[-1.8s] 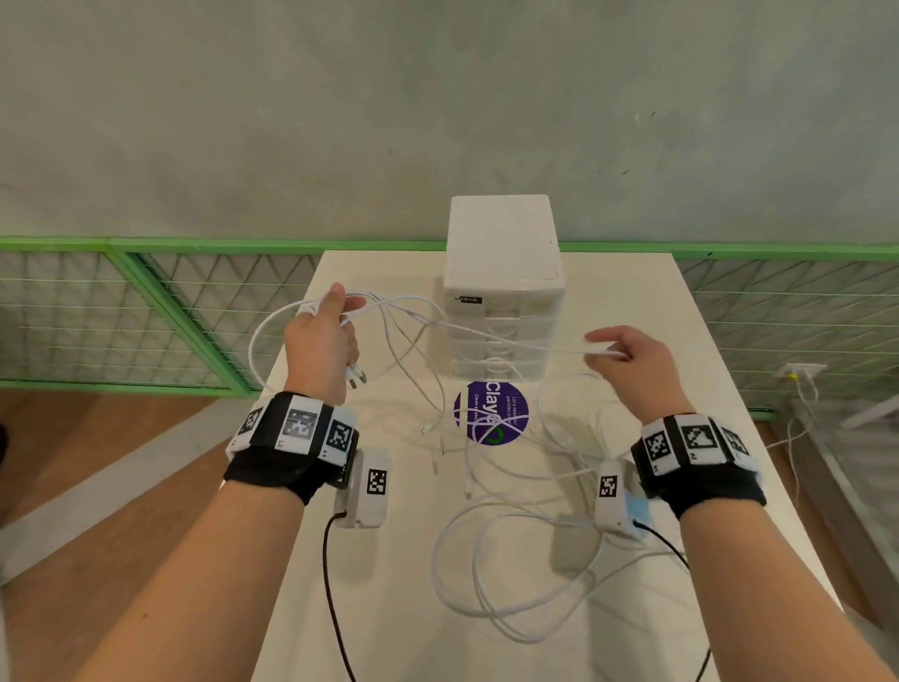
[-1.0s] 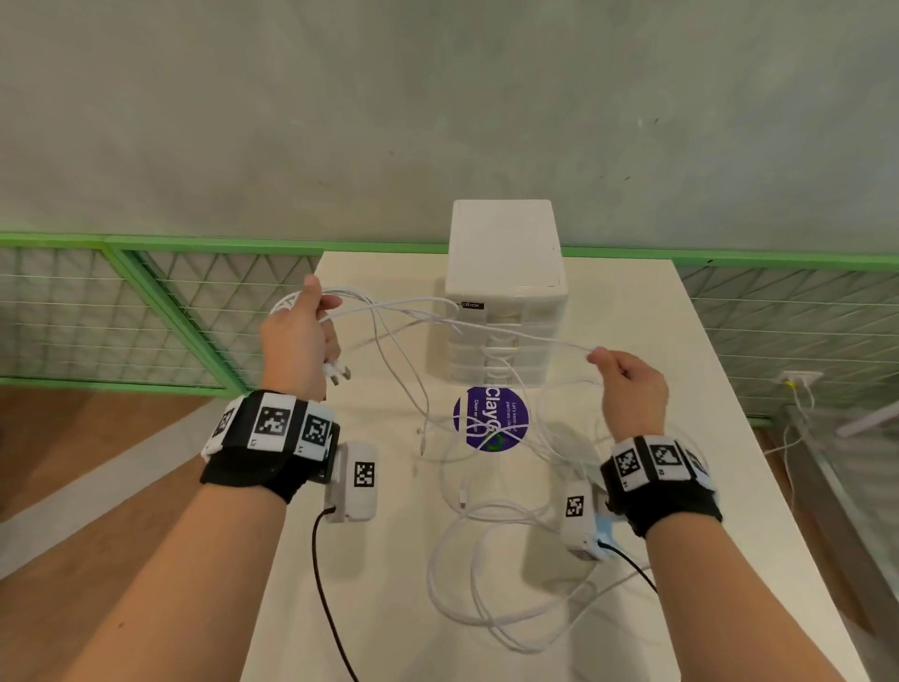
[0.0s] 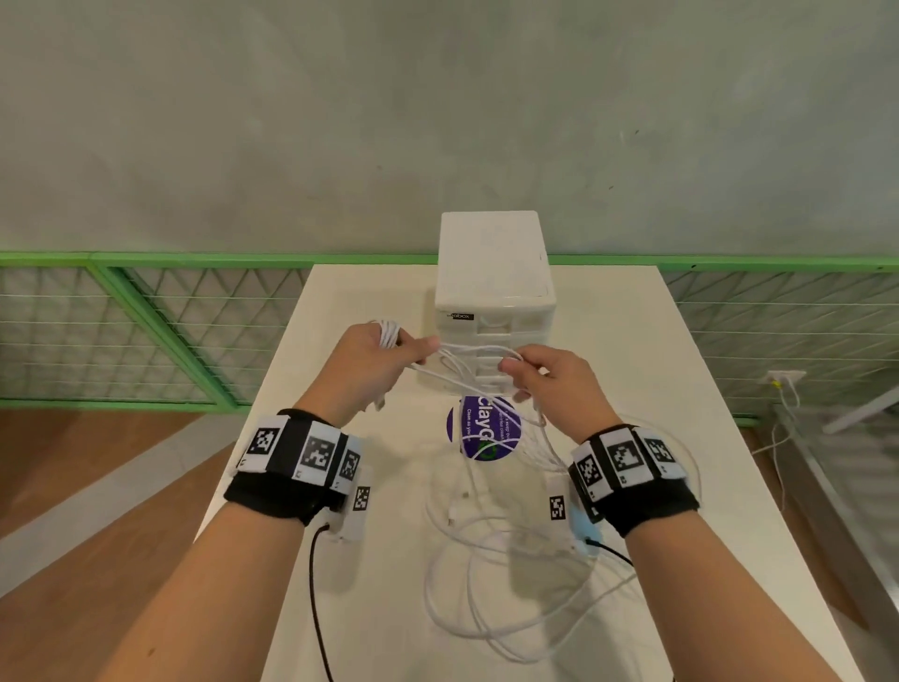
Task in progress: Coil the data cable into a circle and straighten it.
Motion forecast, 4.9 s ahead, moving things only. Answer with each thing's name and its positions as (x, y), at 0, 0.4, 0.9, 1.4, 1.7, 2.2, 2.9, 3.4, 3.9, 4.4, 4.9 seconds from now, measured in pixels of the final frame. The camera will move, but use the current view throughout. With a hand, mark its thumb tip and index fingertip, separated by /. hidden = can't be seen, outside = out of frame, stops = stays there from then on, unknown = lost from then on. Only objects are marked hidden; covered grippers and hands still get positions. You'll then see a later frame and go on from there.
bunch of white data cables: (457, 368) (428, 358) (470, 364) (469, 366) (470, 359) (481, 372) (468, 357) (472, 357) stops
left hand: (437, 331)/(418, 362) (362, 294)/(361, 320) (472, 335)/(464, 370) (481, 350)/(452, 377) (480, 347)/(447, 368) (501, 376)/(482, 392) (452, 329)/(425, 353) (460, 324)/(451, 344) (512, 363)/(499, 371) (494, 352)/(477, 367) (489, 348)/(483, 368)
right hand: (504, 361)/(502, 374) (524, 381)/(525, 393) (482, 352)/(485, 345) (483, 365)/(487, 338) (492, 360)/(488, 339) (507, 355)/(505, 335) (519, 366)/(509, 364) (501, 372)/(488, 387) (507, 354)/(499, 354) (547, 340)/(515, 338) (522, 366)/(516, 356)

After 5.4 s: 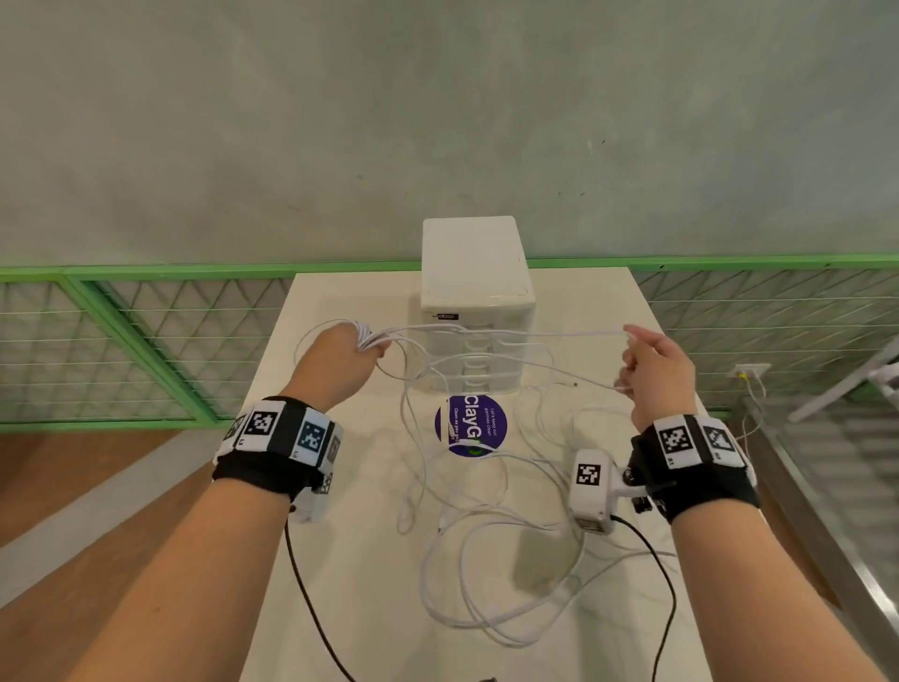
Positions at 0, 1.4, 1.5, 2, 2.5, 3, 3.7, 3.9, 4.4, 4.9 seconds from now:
bunch of white data cables: (428, 363) (450, 368) (456, 362) (420, 330) (464, 333) (416, 350) (395, 354) (409, 357) (412, 348) (418, 350)
left hand: (386, 335)/(367, 360) (432, 331)/(420, 353) (447, 325)/(434, 352) (387, 292)/(392, 302) (452, 307)/(447, 329) (387, 316)/(392, 337) (369, 317)/(369, 331) (400, 318)/(397, 348) (381, 321)/(390, 340) (408, 325)/(410, 344)
right hand: (633, 345)/(622, 328) (601, 373)/(590, 341) (540, 349)/(519, 318) (611, 362)/(589, 366) (506, 344)/(487, 324) (658, 354)/(645, 345) (595, 356)/(585, 357) (606, 392)/(602, 371) (556, 315)/(538, 319) (495, 342)/(490, 301)

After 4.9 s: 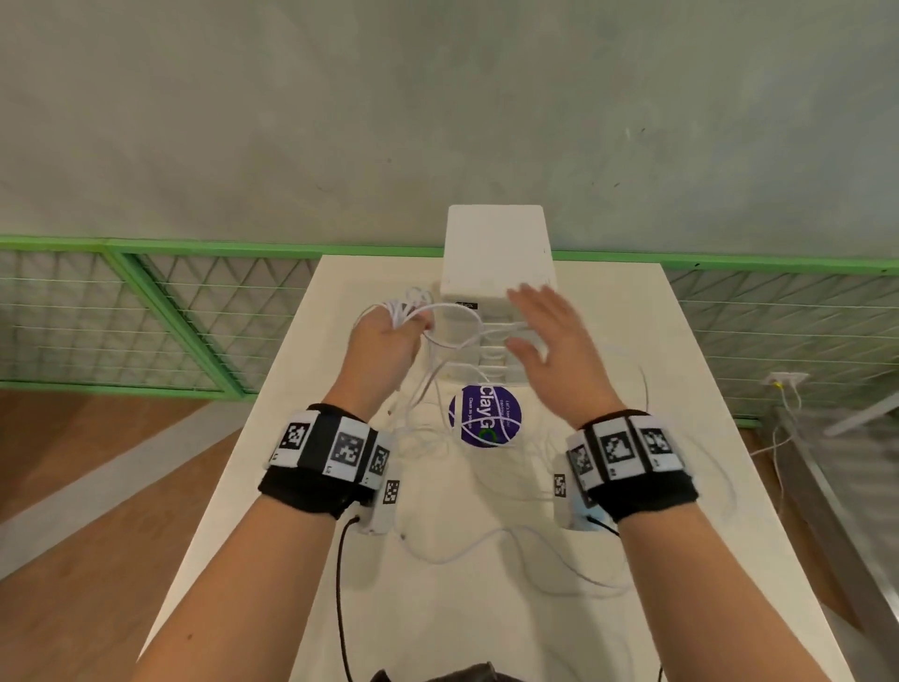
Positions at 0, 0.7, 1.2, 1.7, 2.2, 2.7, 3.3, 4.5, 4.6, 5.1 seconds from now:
bunch of white data cables: (433, 337) (424, 360) (429, 354) (455, 352) (477, 361) (461, 312) (490, 321) (467, 372) (473, 381) (450, 327)
left hand: (425, 312)/(426, 331) (413, 324)/(412, 345) (427, 319)/(414, 349) (458, 339)/(444, 368) (492, 304)/(477, 371) (426, 204)/(438, 263) (506, 261)/(494, 318) (489, 333)/(458, 389) (506, 343)/(469, 397) (424, 259)/(406, 296)
right hand: (512, 333)/(510, 291) (564, 342)/(584, 297) (565, 386)/(561, 373) (507, 332)/(494, 344) (496, 325)/(468, 332) (502, 405)/(491, 410) (509, 285)/(484, 269) (501, 365)/(480, 366) (508, 347)/(490, 350) (500, 379)/(494, 375)

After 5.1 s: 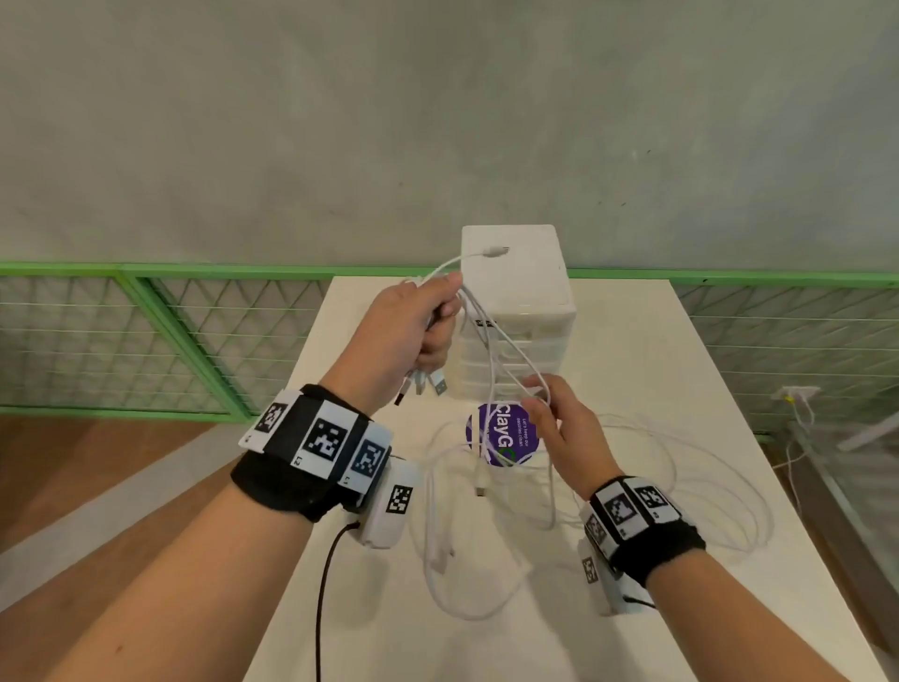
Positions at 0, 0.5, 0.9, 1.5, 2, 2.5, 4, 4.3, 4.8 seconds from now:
bunch of white data cables: (478, 345) (477, 343) (497, 370) (497, 361) (500, 364) (492, 369) (512, 372) (521, 367) (521, 370)
left hand: (455, 278)/(439, 314) (436, 285)/(422, 320) (504, 345)/(497, 378) (492, 355)/(477, 370) (489, 356)/(470, 370) (474, 353)/(469, 370) (513, 367)/(504, 396) (532, 356)/(519, 388) (531, 321)/(528, 358)
right hand: (526, 396)/(519, 392) (552, 398)/(541, 386) (518, 373)/(510, 368) (534, 368)/(518, 382) (528, 367)/(526, 377) (559, 385)/(560, 392) (594, 384)/(598, 377) (568, 360)/(580, 375) (518, 423)/(530, 446)

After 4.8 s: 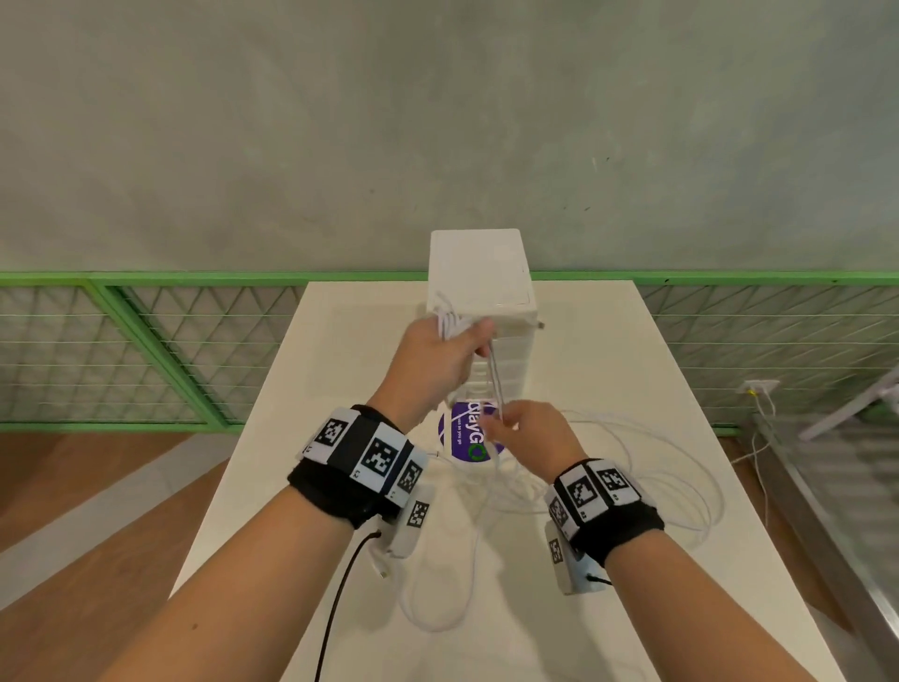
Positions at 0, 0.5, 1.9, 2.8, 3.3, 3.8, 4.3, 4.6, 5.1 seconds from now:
bunch of white data cables: (480, 366) (475, 380) (470, 360) (464, 397) (439, 380) (428, 350) (468, 410) (473, 397) (460, 403)
left hand: (485, 319)/(482, 353) (501, 368)/(470, 398) (453, 321)/(444, 342) (471, 400)/(451, 418) (440, 378)/(404, 397) (408, 309)/(414, 332) (490, 426)/(438, 417) (488, 379)/(465, 422) (467, 407)/(449, 414)
right hand: (482, 417)/(494, 439) (481, 413)/(471, 414) (488, 422)/(486, 437) (491, 412)/(490, 407) (516, 415)/(502, 408) (486, 435)/(492, 430) (490, 417)/(473, 413) (483, 397)/(464, 371) (488, 401)/(480, 399)

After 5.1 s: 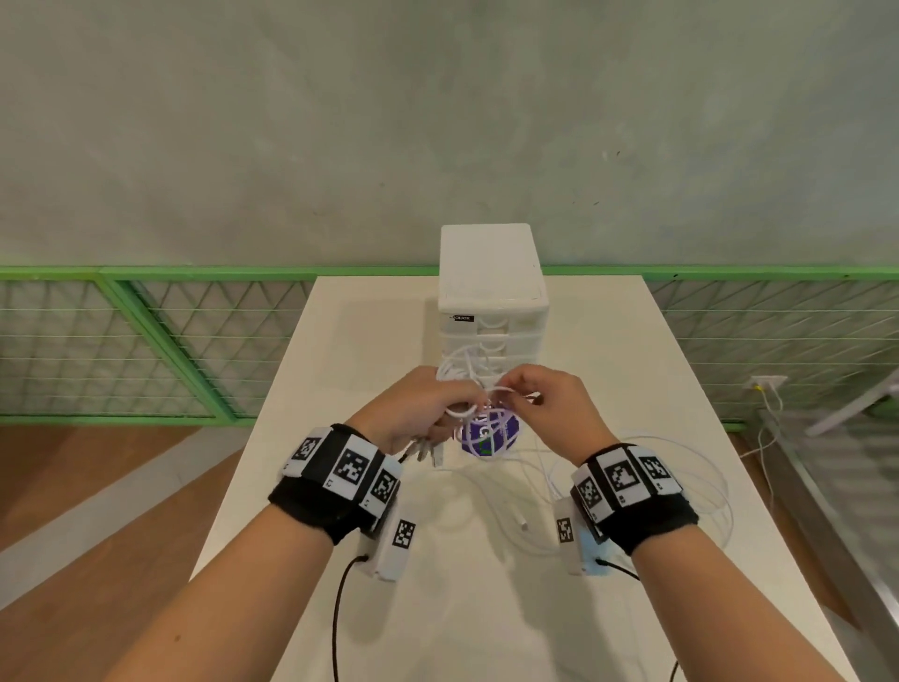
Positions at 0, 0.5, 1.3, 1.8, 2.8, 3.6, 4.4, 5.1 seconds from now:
bunch of white data cables: (475, 397) (466, 372) (492, 388) (472, 391) (484, 391) (469, 369) (435, 443) (463, 393)
left hand: (482, 401)/(465, 408) (451, 343)/(451, 372) (507, 380)/(478, 400) (450, 379)/(413, 384) (458, 379)/(450, 393) (457, 347)/(454, 364) (384, 415)/(383, 432) (449, 369)/(443, 390)
right hand: (502, 396)/(494, 393) (513, 381)/(503, 389) (514, 346)/(504, 337) (548, 379)/(529, 378) (567, 360)/(556, 348) (527, 380)/(515, 363) (646, 374)/(633, 364) (501, 402)/(501, 411)

